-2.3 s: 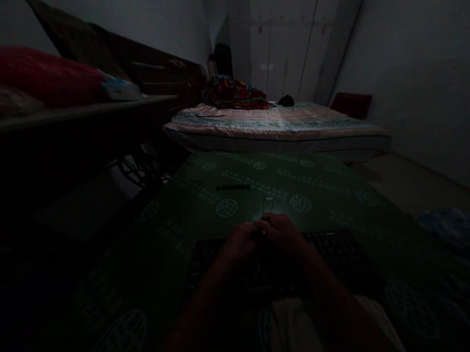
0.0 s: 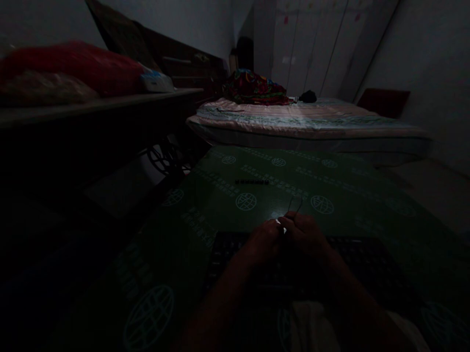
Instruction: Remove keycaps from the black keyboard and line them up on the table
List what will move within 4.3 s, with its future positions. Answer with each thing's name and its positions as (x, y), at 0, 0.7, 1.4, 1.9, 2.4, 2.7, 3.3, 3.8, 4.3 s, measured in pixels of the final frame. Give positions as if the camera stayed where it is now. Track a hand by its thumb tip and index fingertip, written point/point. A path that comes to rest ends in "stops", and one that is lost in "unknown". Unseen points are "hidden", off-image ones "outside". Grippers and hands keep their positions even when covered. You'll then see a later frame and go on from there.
wire keycap puller: (292, 210) (295, 211) (298, 213) (306, 207) hidden hidden hidden hidden hidden
black keycap: hidden hidden hidden (289, 211) (279, 221) (278, 221) (275, 187) (270, 183) (270, 183)
left hand: (280, 241)/(288, 233) (279, 243)/(285, 240) (282, 230)/(285, 227) (285, 219)/(277, 220) (282, 222)/(275, 220) (282, 224)/(274, 219) (250, 198)/(252, 202) stops
right hand: (281, 219)/(282, 230) (283, 219)/(286, 231) (284, 217)/(282, 223) (295, 208)/(291, 211) (282, 226)/(275, 220) (282, 229)/(275, 224) (276, 188)/(275, 189) (274, 183)/(271, 184) (273, 184)/(270, 184)

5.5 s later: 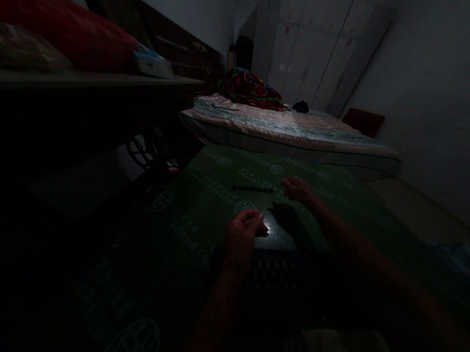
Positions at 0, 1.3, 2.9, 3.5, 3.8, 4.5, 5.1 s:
wire keycap puller: hidden (316, 229) (309, 245) (307, 237) (306, 238) (310, 240) (305, 231)
left hand: (264, 216)/(262, 218) (288, 253)/(295, 245) (289, 258)/(295, 255) (291, 257)/(294, 259) (290, 257)/(293, 258) (292, 259)/(299, 253) (292, 253)/(296, 253)
right hand: (282, 181)/(281, 190) (304, 238)/(301, 249) (304, 237)/(302, 248) (304, 225)/(304, 236) (304, 227)/(304, 239) (309, 245)/(304, 246) (305, 248)/(299, 249)

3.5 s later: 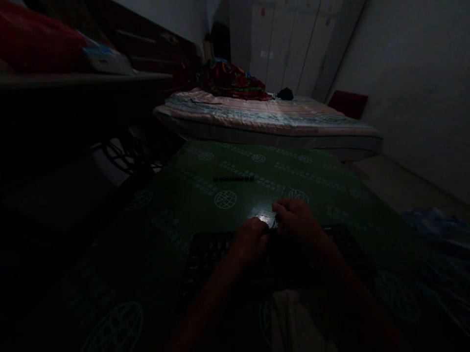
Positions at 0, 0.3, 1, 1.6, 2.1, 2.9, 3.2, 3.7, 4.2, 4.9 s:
wire keycap puller: (276, 217) (275, 218) (277, 218) (273, 212) (269, 213) (263, 214) (269, 212) (268, 212) (267, 208) (273, 206)
right hand: (273, 206)/(275, 217) (272, 208)/(274, 219) (274, 223)/(272, 225) (273, 227)/(268, 228) (273, 228)/(267, 229) (267, 229)/(261, 227) (269, 228)/(265, 228) (269, 226)/(264, 228) (260, 222)/(263, 227) (264, 216)/(267, 225)

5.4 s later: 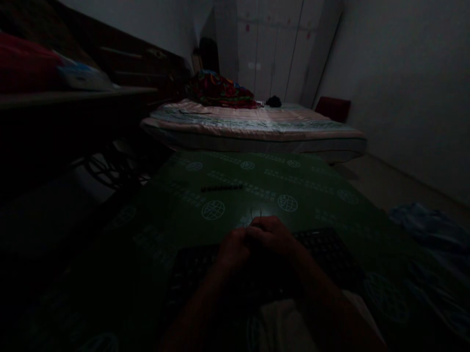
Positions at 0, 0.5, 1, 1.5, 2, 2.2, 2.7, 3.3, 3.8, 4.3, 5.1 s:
wire keycap puller: (256, 217) (260, 214) (263, 210) (270, 216) (270, 207) hidden hidden hidden hidden hidden hidden
black keycap: hidden hidden hidden hidden (263, 215) (253, 224) (247, 227) (248, 192) (245, 191) stops
left hand: (252, 244)/(260, 243) (253, 245)/(259, 244) (252, 242)/(255, 247) (254, 244)/(257, 246) (252, 231)/(254, 231) (249, 228)/(251, 228) (244, 228)/(242, 229) (198, 213)/(201, 216) (202, 215)/(205, 219) stops
right hand: (248, 231)/(252, 239) (251, 224)/(256, 236) (253, 221)/(256, 234) (265, 207)/(262, 221) (263, 208)/(263, 221) (255, 221)/(250, 227) (250, 231)/(246, 230) (251, 192)/(248, 192) (248, 191)/(246, 190) stops

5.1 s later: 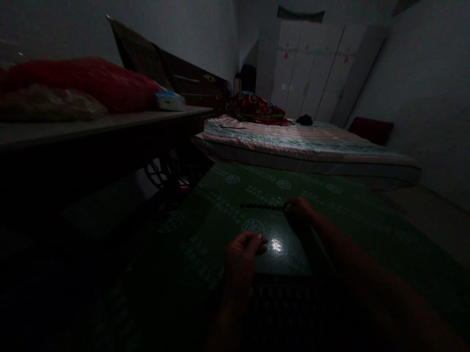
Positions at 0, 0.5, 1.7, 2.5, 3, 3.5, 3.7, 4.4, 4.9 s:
wire keycap puller: hidden hidden (343, 271) (333, 269) (337, 258) hidden hidden hidden hidden
left hand: (261, 235)/(262, 239) (263, 235)/(264, 240) (321, 253)/(315, 257) (317, 278)/(322, 275) unknown
right hand: (288, 210)/(284, 208) (291, 204)/(292, 205) (348, 269)/(343, 267) (332, 275)/(329, 274) (329, 272)/(326, 271) (334, 274)/(328, 273) (334, 274)/(329, 273) (332, 276)/(327, 277) (336, 272)/(331, 270)

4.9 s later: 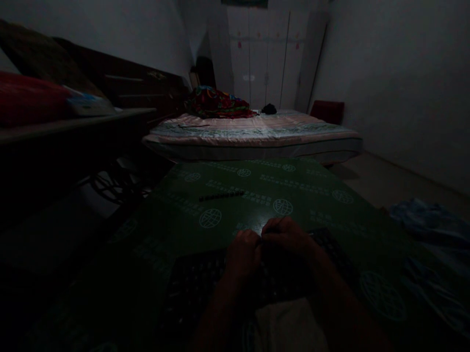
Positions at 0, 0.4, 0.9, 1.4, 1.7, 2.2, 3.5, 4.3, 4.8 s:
wire keycap puller: hidden (268, 221) (264, 221) (268, 220) (268, 220) (278, 214) hidden hidden hidden
black keycap: hidden hidden hidden hidden hidden (269, 219) (246, 222) (247, 196) (246, 197)
right hand: (265, 238)/(264, 238) (258, 233)/(258, 236) (255, 227)/(255, 224) (262, 227)/(257, 219) (261, 226)/(258, 219) (272, 212)/(267, 213) (245, 225)/(245, 223) (248, 198)/(247, 197) (247, 198)/(246, 197)

